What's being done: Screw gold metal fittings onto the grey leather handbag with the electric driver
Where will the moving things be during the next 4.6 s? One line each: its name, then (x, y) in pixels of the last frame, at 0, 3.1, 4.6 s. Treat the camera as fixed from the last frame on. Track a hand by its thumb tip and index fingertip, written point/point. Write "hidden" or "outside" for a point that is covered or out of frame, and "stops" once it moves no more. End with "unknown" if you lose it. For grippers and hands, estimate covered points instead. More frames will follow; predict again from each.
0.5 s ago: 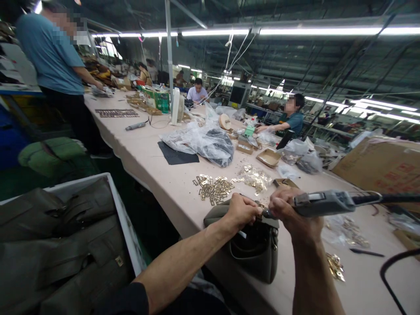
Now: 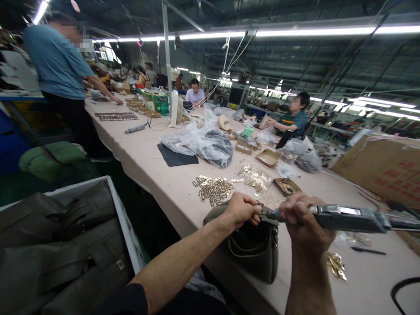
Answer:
grey corded electric screwdriver: (331, 218) (361, 252) (363, 255)
left hand: (262, 210)/(262, 212) (254, 202)/(253, 206) (258, 205)/(260, 209)
right hand: (296, 206)/(297, 211) (347, 234)/(347, 241) (311, 220)/(313, 228)

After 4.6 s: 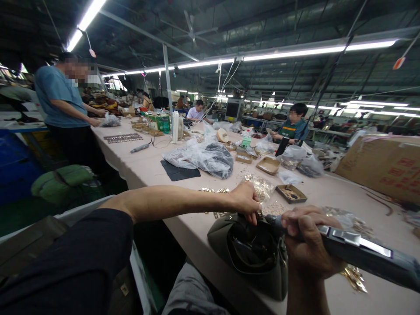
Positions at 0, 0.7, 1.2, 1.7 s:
grey corded electric screwdriver: (345, 245) (326, 227) (329, 231) (320, 234)
right hand: (299, 218)/(302, 226) (272, 214)/(284, 231) (280, 214)/(288, 233) (277, 211)/(279, 228)

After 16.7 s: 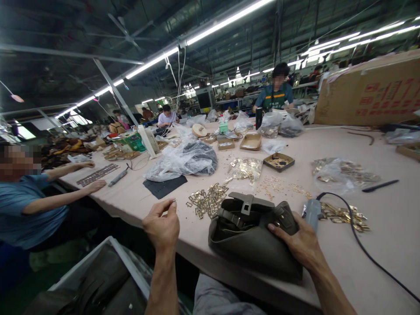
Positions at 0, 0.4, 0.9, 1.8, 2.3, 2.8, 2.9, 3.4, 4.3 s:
grey leather handbag: (255, 236) (256, 237) (255, 236) (250, 238) (251, 240) (253, 236) (253, 236) (255, 237) (238, 248)
small gold metal fitting: hidden hidden hidden hidden hidden (332, 209) (331, 229) (331, 230) (243, 226)
left hand: (173, 203)/(173, 200) (209, 206)/(213, 213) (253, 210)/(256, 221) (253, 230)/(252, 242) (253, 231)/(254, 241) (253, 228)/(252, 235) (254, 226)/(253, 234) (251, 222)/(253, 226) (244, 226)/(251, 221)
right hand: (270, 224)/(279, 219) (270, 225)/(277, 220) (281, 242)/(281, 221) (326, 215)/(328, 209) (320, 213)/(322, 205) (334, 215)/(328, 212) (335, 222)/(329, 219) (333, 228)/(328, 222) (247, 225)/(245, 216)

